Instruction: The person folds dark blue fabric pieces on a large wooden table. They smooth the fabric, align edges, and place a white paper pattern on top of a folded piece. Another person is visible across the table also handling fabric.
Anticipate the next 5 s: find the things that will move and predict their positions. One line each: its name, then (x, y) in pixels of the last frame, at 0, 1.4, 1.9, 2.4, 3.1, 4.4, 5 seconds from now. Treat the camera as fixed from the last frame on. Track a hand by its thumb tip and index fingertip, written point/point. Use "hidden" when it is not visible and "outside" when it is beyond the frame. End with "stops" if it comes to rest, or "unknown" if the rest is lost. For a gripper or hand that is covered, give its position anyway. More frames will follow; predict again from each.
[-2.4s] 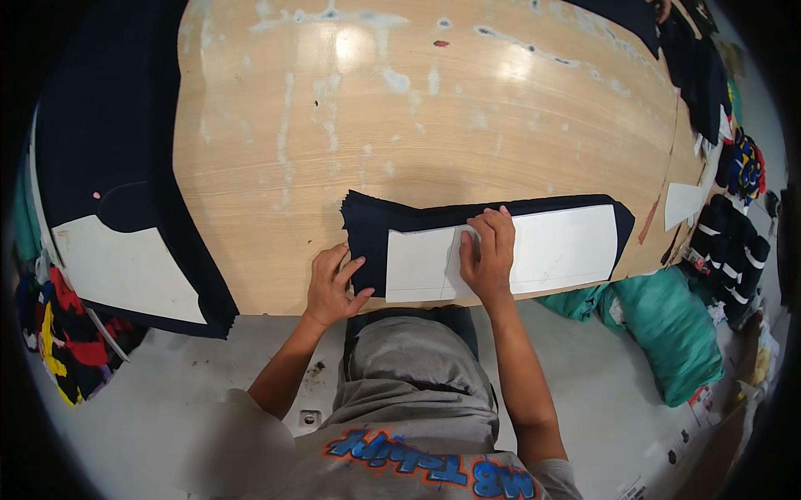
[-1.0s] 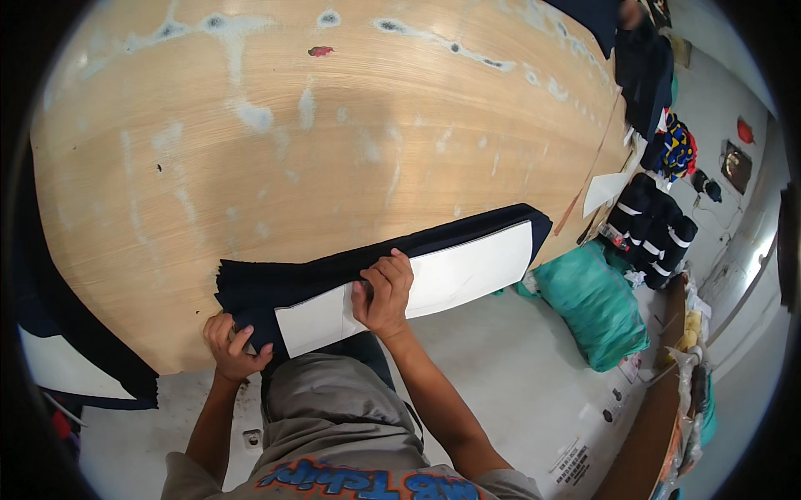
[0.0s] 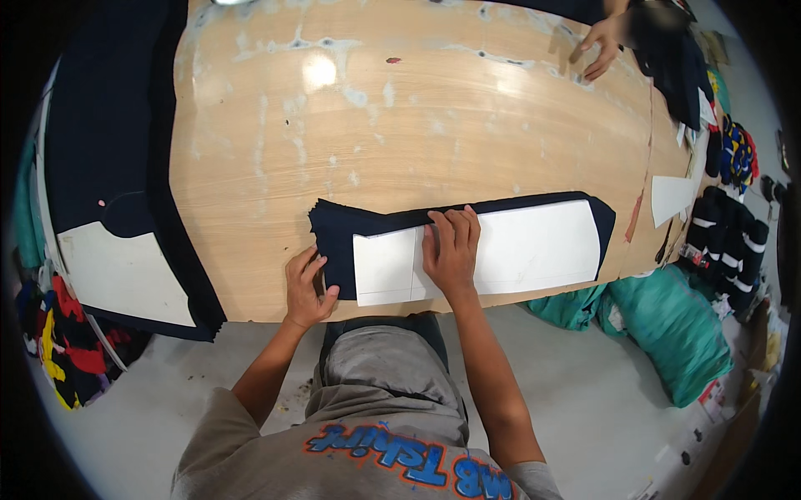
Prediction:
long white paper sleeve pattern: (486, 252) (518, 300) (631, 414) (679, 303) (644, 219) stops
left hand: (337, 285)/(322, 257) (273, 250)/(266, 232) (417, 277)/(427, 272) (540, 296)/(548, 288) (565, 277)/(576, 268) (669, 318)/(664, 312) (536, 302)/(528, 295)
right hand: (431, 229)/(436, 213) (431, 328)/(423, 320) (622, 478)/(619, 457) (665, 345)/(677, 337) (561, 312)/(571, 300) (619, 278)/(617, 261) (592, 285)/(588, 276)

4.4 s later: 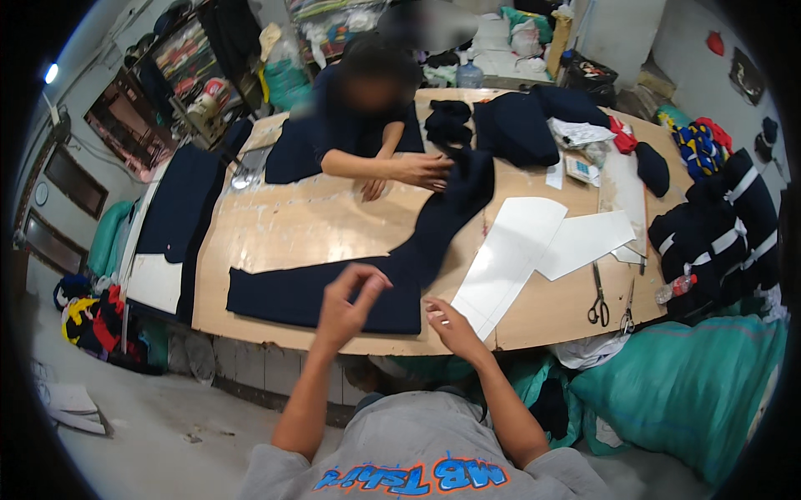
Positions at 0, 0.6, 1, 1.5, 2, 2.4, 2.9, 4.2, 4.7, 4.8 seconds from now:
long white paper sleeve pattern: (511, 260) (511, 260) (511, 260) (511, 260) (511, 260) (511, 260) (511, 260) (513, 276) (520, 272) (528, 278)
left hand: (380, 280)/(382, 281) (390, 380)/(389, 377) (386, 360)/(390, 357) (398, 355)/(401, 352) (407, 356)/(410, 350) (401, 356)/(404, 351) (399, 298)/(398, 288) (385, 282)/(387, 276) (345, 260)/(348, 260) (346, 262)/(348, 261)
right hand: (430, 317)/(426, 303) (479, 370)/(478, 363) (481, 351)/(484, 351) (477, 346)/(483, 348) (479, 351)/(481, 348) (483, 349)/(481, 348) (465, 335)/(460, 333) (492, 352)/(496, 353) (523, 346)/(528, 345) (536, 352)/(541, 350)

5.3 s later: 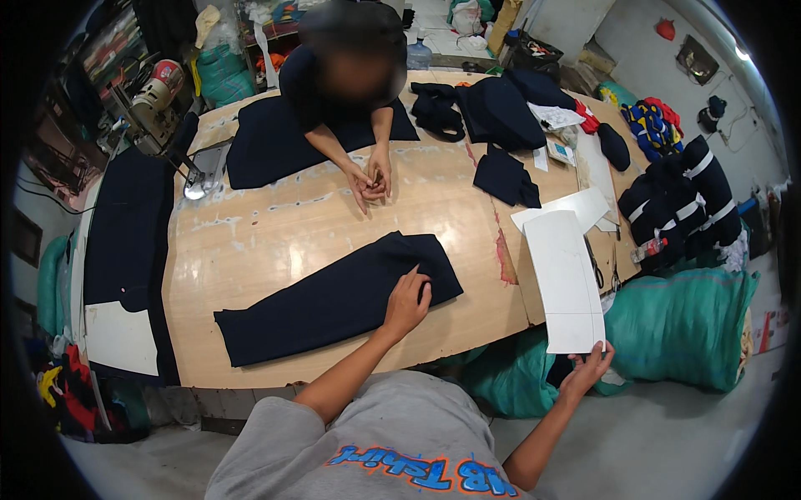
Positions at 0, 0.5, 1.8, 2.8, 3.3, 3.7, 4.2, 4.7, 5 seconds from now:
long white paper sleeve pattern: (564, 280) (574, 301) (572, 348) (573, 300) (564, 254) (570, 303) (572, 376) (507, 370) (453, 377)
left hand: (429, 287)/(426, 282) (447, 294)/(449, 281) (430, 274)/(428, 254) unknown
right hand: (604, 344)/(602, 340) (622, 362)/(620, 355) (662, 400)/(651, 400) (650, 336)/(642, 332) (641, 268)/(636, 264) (644, 347)/(637, 344) (685, 458)/(686, 446) (667, 422)/(659, 413) (633, 386)/(617, 380)

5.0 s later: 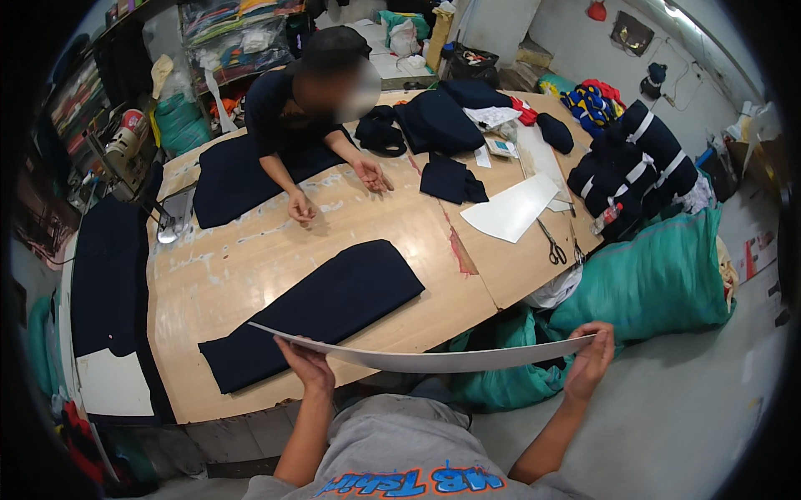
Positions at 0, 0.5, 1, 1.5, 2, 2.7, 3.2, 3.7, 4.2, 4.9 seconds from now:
long white paper sleeve pattern: (425, 362) (417, 389) (469, 356) (496, 331) (500, 324) (488, 321) (488, 321) (478, 327) (425, 343) (323, 377)
left hand: (274, 340)/(299, 336) (277, 352)/(285, 355) (315, 344)/(321, 349) (333, 370)/(354, 372) (345, 364)/(360, 366) (336, 371)/(358, 367) (333, 376)/(353, 376) (329, 363)/(350, 360) (298, 356)/(317, 354) (205, 390)/(221, 390)
right hand: (605, 332)/(588, 331) (584, 314)/(550, 326) (601, 282)/(573, 292) (600, 255)/(578, 268) (600, 252)/(582, 265) (592, 242)/(575, 257) (587, 243)/(570, 258) (576, 254)/(559, 265) (530, 299)/(521, 302) (467, 339)/(460, 330)

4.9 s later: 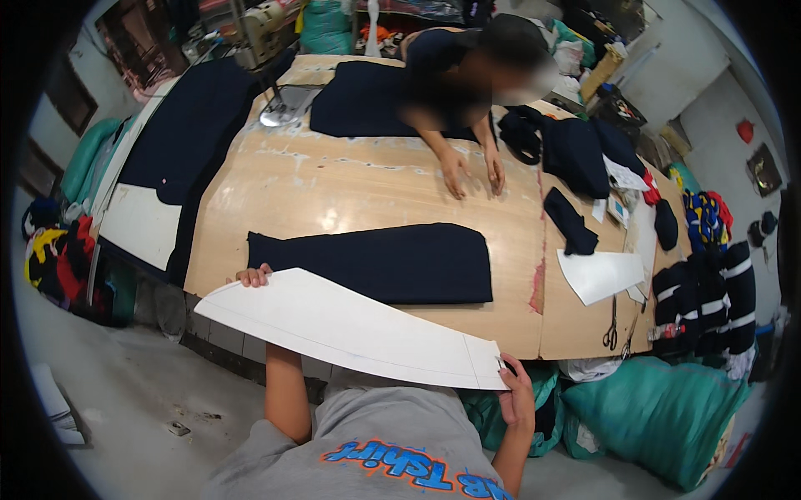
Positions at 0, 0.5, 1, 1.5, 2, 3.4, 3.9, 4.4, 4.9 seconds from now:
long white paper sleeve pattern: (357, 331) (261, 197) (434, 118) (364, 283) (376, 272) (381, 270) (378, 268) (374, 270) (371, 270)
left hand: (231, 280)/(248, 289) (154, 127)/(183, 116) (304, 233)/(302, 202) (259, 296)/(279, 289) (273, 276)/(265, 276) (261, 275)/(260, 262) (265, 278)/(264, 259) (279, 294)/(266, 265) (281, 300)/(271, 272)
right hand: (503, 369)/(501, 357) (348, 326)/(344, 289) (401, 239)/(408, 216) (524, 230)/(520, 211) (501, 277)/(507, 269) (472, 295)/(492, 286) (477, 292)/(493, 283) (481, 298)/(493, 289) (482, 298)/(493, 290)

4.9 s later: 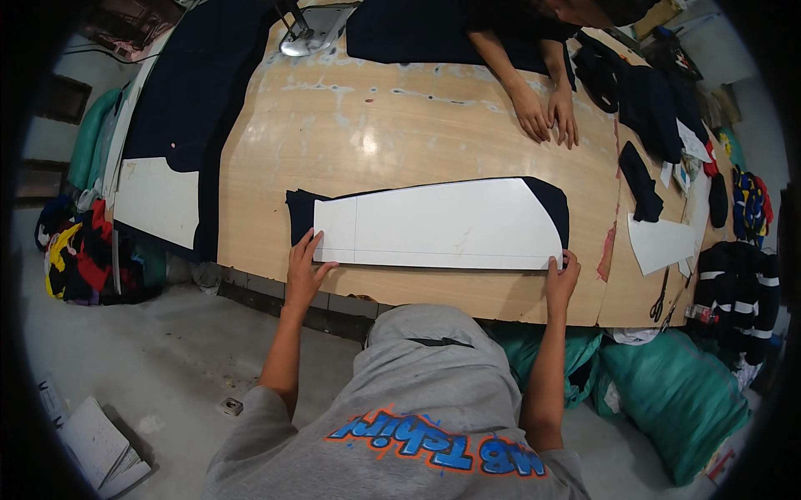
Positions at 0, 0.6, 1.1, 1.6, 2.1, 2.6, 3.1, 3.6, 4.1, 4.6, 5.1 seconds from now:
left hand: (334, 264)/(320, 233) (334, 268)/(320, 236) (369, 247)/(359, 214) (389, 217)/(386, 205) (386, 210)/(383, 203) (385, 206)/(381, 202) (390, 209)/(386, 202) (379, 207)/(375, 198) (364, 231)/(358, 214) (357, 241)/(353, 224) (358, 237)/(354, 219)
right hand: (553, 259)/(564, 251) (507, 231)/(514, 209) (413, 240)/(411, 210) (414, 258)/(413, 236) (410, 268)/(408, 244) (411, 265)/(409, 245) (408, 260)/(406, 235) (438, 234)/(437, 204) (562, 196)/(563, 208) (566, 202)/(566, 216) (567, 198)/(565, 202)

